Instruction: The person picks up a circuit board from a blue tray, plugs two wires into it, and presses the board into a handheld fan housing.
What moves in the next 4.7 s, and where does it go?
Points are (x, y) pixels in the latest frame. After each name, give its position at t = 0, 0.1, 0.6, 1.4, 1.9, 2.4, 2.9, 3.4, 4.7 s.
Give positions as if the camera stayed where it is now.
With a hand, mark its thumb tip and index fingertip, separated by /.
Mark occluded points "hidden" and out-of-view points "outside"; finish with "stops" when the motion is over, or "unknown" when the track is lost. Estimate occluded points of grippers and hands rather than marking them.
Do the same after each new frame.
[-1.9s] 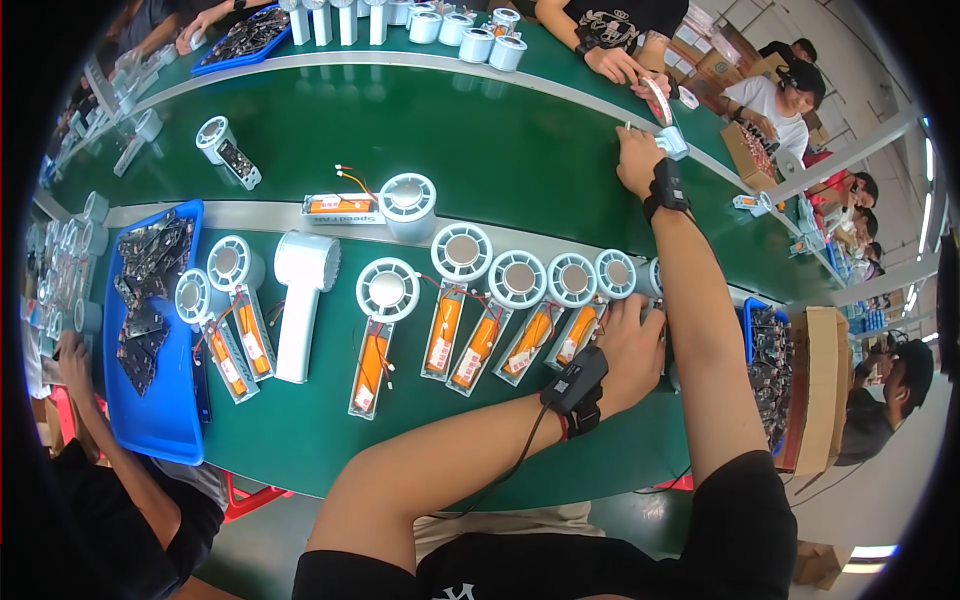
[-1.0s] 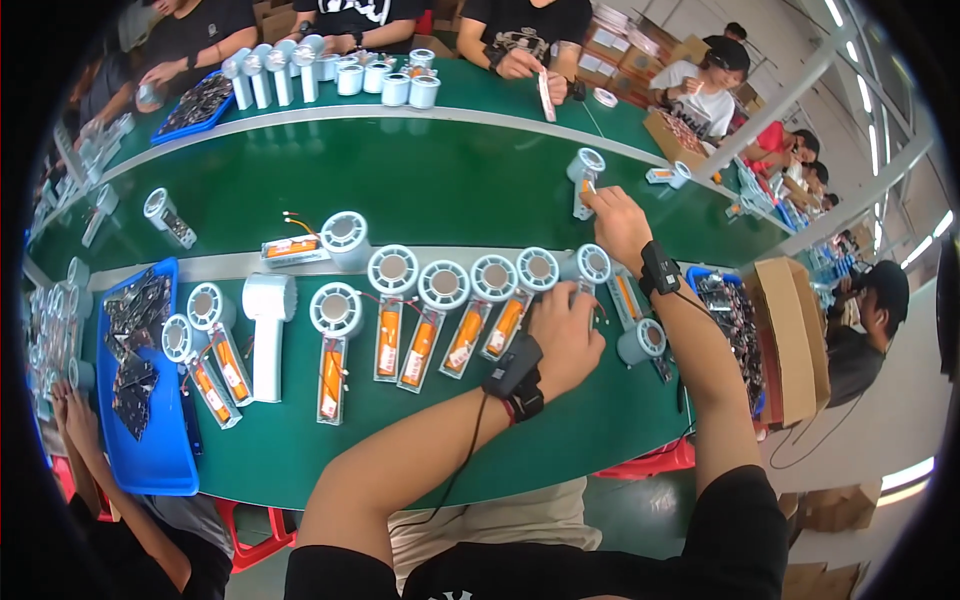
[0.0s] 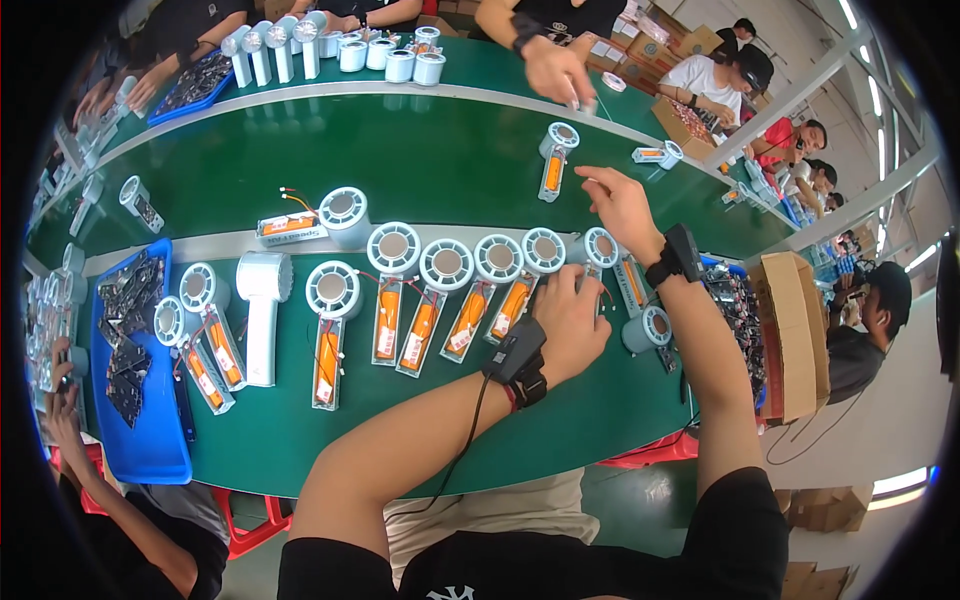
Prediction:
light blue handheld fan housing with orange battery: (557, 159) (557, 159) (557, 159) (482, 154) (256, 168) stops
small white piece of tape: (590, 180) (587, 181) (558, 179) hidden hidden hidden (557, 134) hidden (572, 159)
right hand: (587, 190)/(581, 176) (583, 188)/(579, 176) (556, 179)/(559, 172) (509, 156)/(514, 142) (538, 139)/(540, 132) (573, 149)/(573, 145) (560, 145)/(568, 152) (559, 132)/(570, 137) (577, 179)/(554, 164)

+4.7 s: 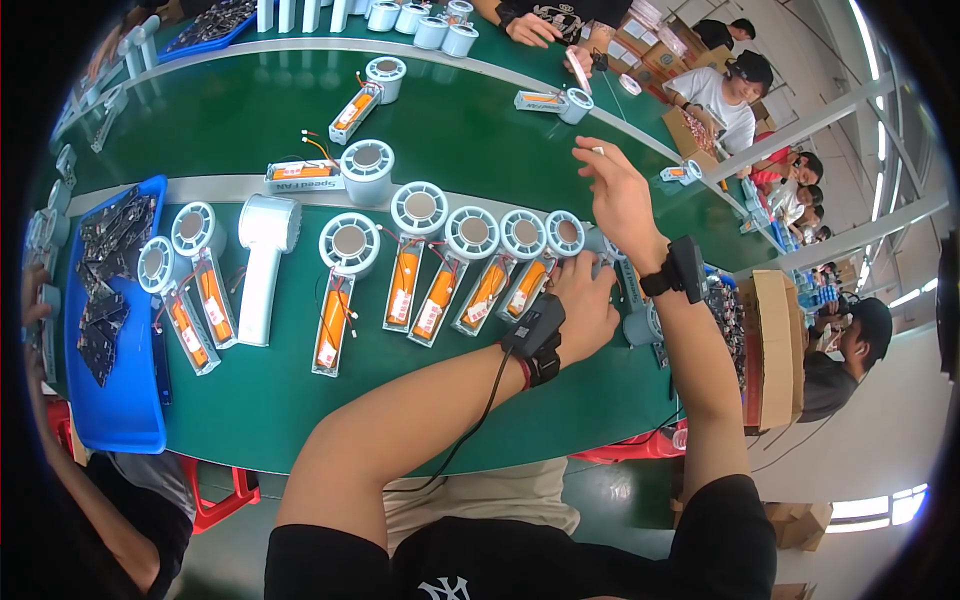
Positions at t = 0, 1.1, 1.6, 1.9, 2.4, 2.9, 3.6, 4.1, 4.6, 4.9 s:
small white piece of tape: (597, 150) hidden (668, 241) (656, 255) (658, 248) (619, 292) (638, 280) (639, 260) (640, 245) (639, 251)
left hand: (605, 306)/(606, 281) (602, 307)/(606, 285) (600, 305)/(603, 285) (598, 306)/(600, 285) (599, 306)/(602, 282) (614, 298)/(620, 274) (617, 301)/(624, 290) (606, 303)/(612, 300) stops
right hand: (599, 170)/(579, 152) (611, 179)/(594, 162) (655, 241)/(656, 223) (650, 262)/(653, 256) (661, 241)/(652, 240) (625, 301)/(627, 287) (647, 287)/(654, 277) (651, 252)/(648, 229) (641, 262)/(635, 239) (639, 267)/(633, 244)

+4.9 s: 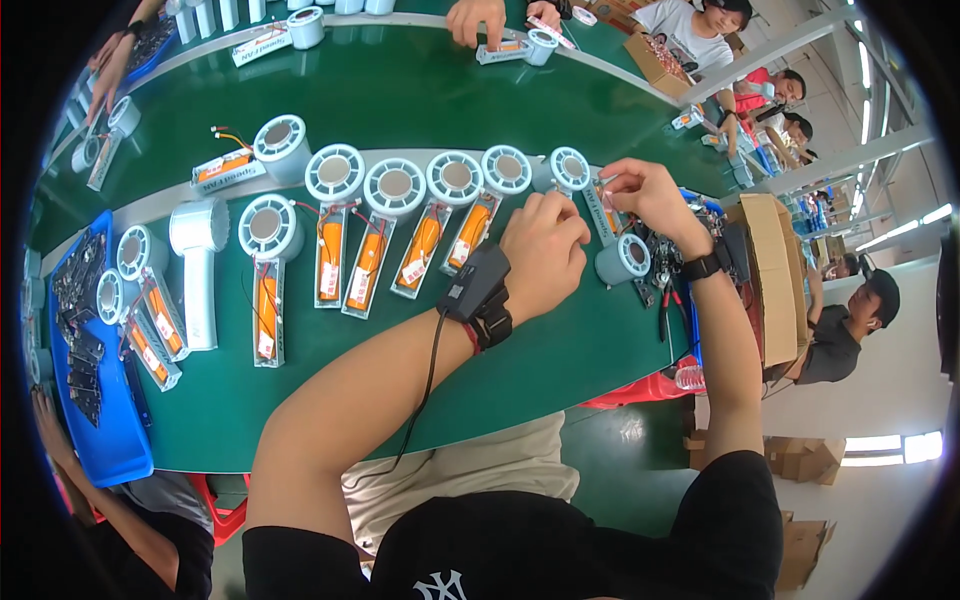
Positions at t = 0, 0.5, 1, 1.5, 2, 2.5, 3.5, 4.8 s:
light blue handheld fan housing with orange battery: (562, 180) (562, 180) (562, 180) (561, 183) (538, 183) stops
light blue handheld fan housing with orange battery: (614, 234) (614, 234) (614, 234) (605, 253) (585, 269) (574, 209) (598, 206) (603, 226)
left hand: (575, 246)/(578, 244) (571, 242)/(577, 241) (564, 255)/(574, 246) (546, 246)/(569, 231) (553, 288)/(570, 251) (548, 268)/(562, 236) (567, 270)/(586, 242) (571, 246)/(571, 204)
right hand: (610, 199)/(600, 174) (603, 193)/(594, 173) (593, 181)/(592, 168) (615, 274)/(607, 226) (598, 253)/(582, 237) (568, 228)/(571, 207) (618, 184)/(624, 178) (621, 238)/(630, 227)

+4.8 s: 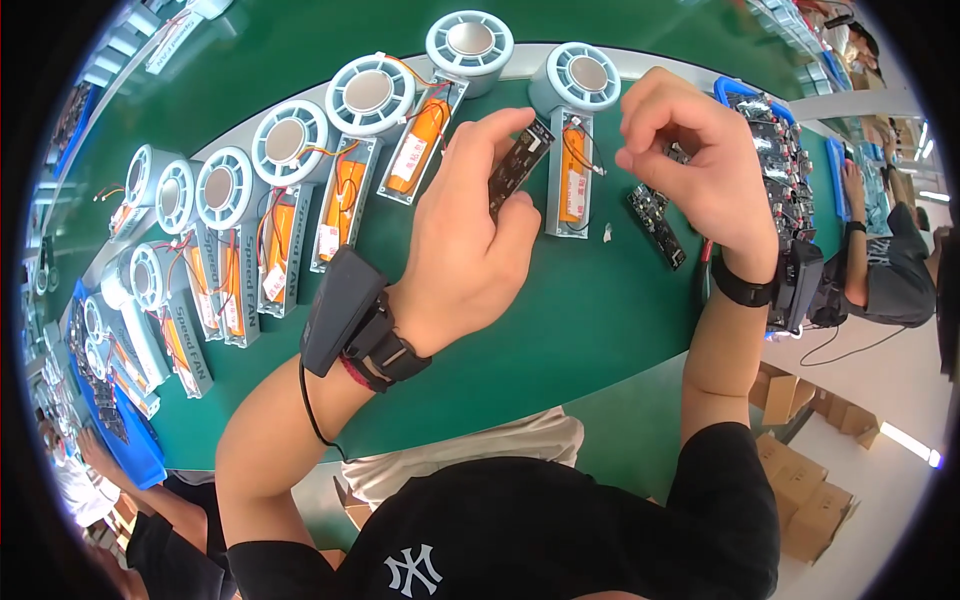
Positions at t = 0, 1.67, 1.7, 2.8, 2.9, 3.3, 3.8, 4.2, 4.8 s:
small black circuit board: (518, 165) (504, 159) (503, 158) (523, 133) (527, 130) (529, 128) (531, 128) (530, 130) (527, 149)
left hand: (527, 187)/(520, 116) (528, 168)/(515, 118) (527, 169)/(513, 117) (520, 145)/(524, 123) (526, 147)/(525, 126) (531, 144)/(523, 118) (534, 143)/(527, 123) (538, 147)/(527, 122) (552, 158)/(536, 130)
right hand: (624, 162)/(635, 145) (553, 171)/(544, 153) (553, 171)/(545, 153) (557, 135)/(565, 101) (558, 134)/(565, 101) (558, 128)/(561, 101) (566, 136)/(567, 119) (567, 138)/(569, 127) (579, 144)/(578, 126)

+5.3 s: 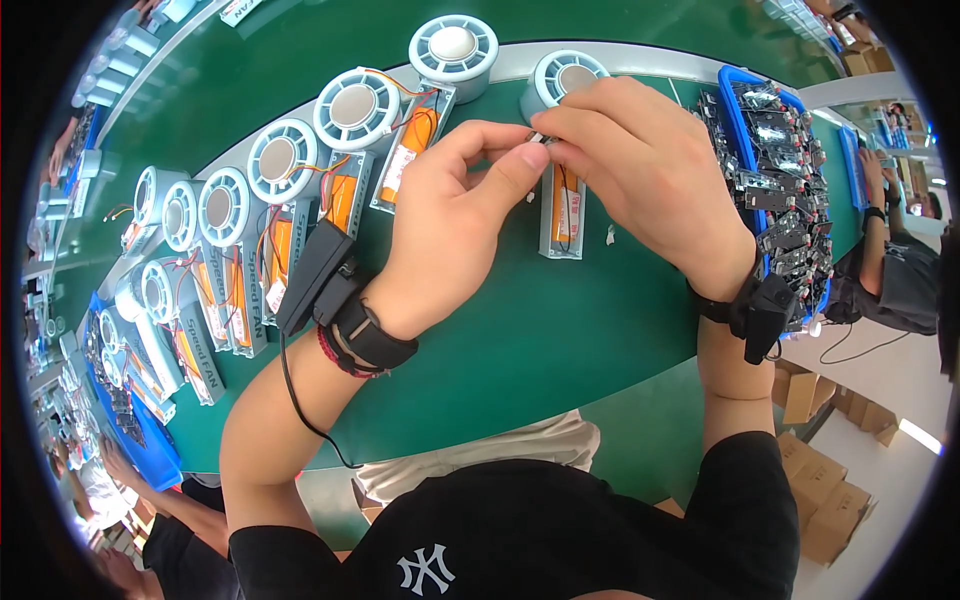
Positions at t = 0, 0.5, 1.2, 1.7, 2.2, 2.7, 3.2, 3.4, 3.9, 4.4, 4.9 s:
small black circuit board: (531, 145) (537, 145) (533, 127) (527, 134) (519, 153) (520, 159) (515, 160) (520, 162) (532, 186) (535, 221) (485, 155)
left hand: (535, 149)/(534, 143) (526, 145)/(544, 153) (524, 134)/(538, 135) (522, 146)/(527, 118) (535, 167)/(527, 128) (539, 172)/(528, 132) (537, 176)/(522, 131) (541, 185)/(525, 136) (534, 203)/(533, 154) (524, 250)/(533, 197) (505, 185)/(492, 137)
right hand: (566, 150)/(549, 117) (550, 147)/(553, 124) (562, 207)/(560, 186) (570, 142)/(572, 124) (568, 145)/(564, 125) (574, 151)/(566, 130) (569, 149)/(564, 130) (568, 159)/(567, 134) (557, 185)/(564, 150) (582, 169)/(570, 141) (566, 167)/(554, 146)

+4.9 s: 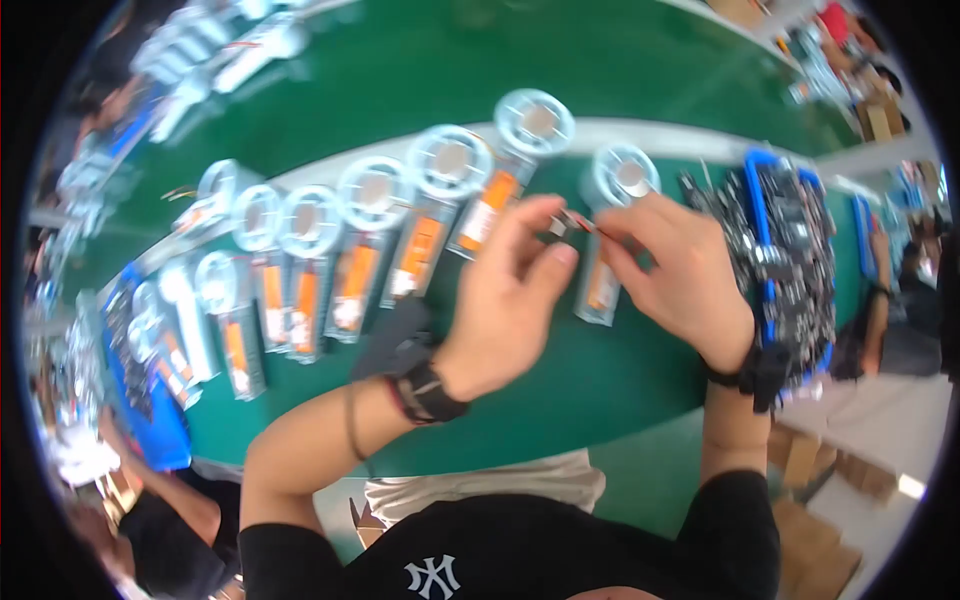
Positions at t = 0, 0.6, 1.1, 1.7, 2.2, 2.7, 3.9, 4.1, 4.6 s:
light blue handheld fan housing with orange battery: (610, 234) (616, 252) (614, 239) (626, 258) (613, 268) stops
small black circuit board: (552, 229) (548, 236) (537, 252) (575, 291) (569, 289) (573, 287) (583, 269) (558, 264) (548, 278)
left hand: (566, 257)/(559, 214) (566, 246)/(557, 197) (560, 261)/(556, 210) (586, 300)/(605, 261) (581, 296)/(604, 254) (589, 299)/(606, 252) (601, 284)/(611, 241) (575, 277)/(583, 236) (566, 295)/(580, 252)
right hand: (615, 248)/(609, 231) (620, 241)/(623, 232) (615, 223)/(617, 217) (613, 244)/(616, 233) (612, 240)/(613, 226) (607, 241)/(610, 227) (619, 256)/(622, 244) (603, 253)/(605, 242) (596, 265)/(597, 257)

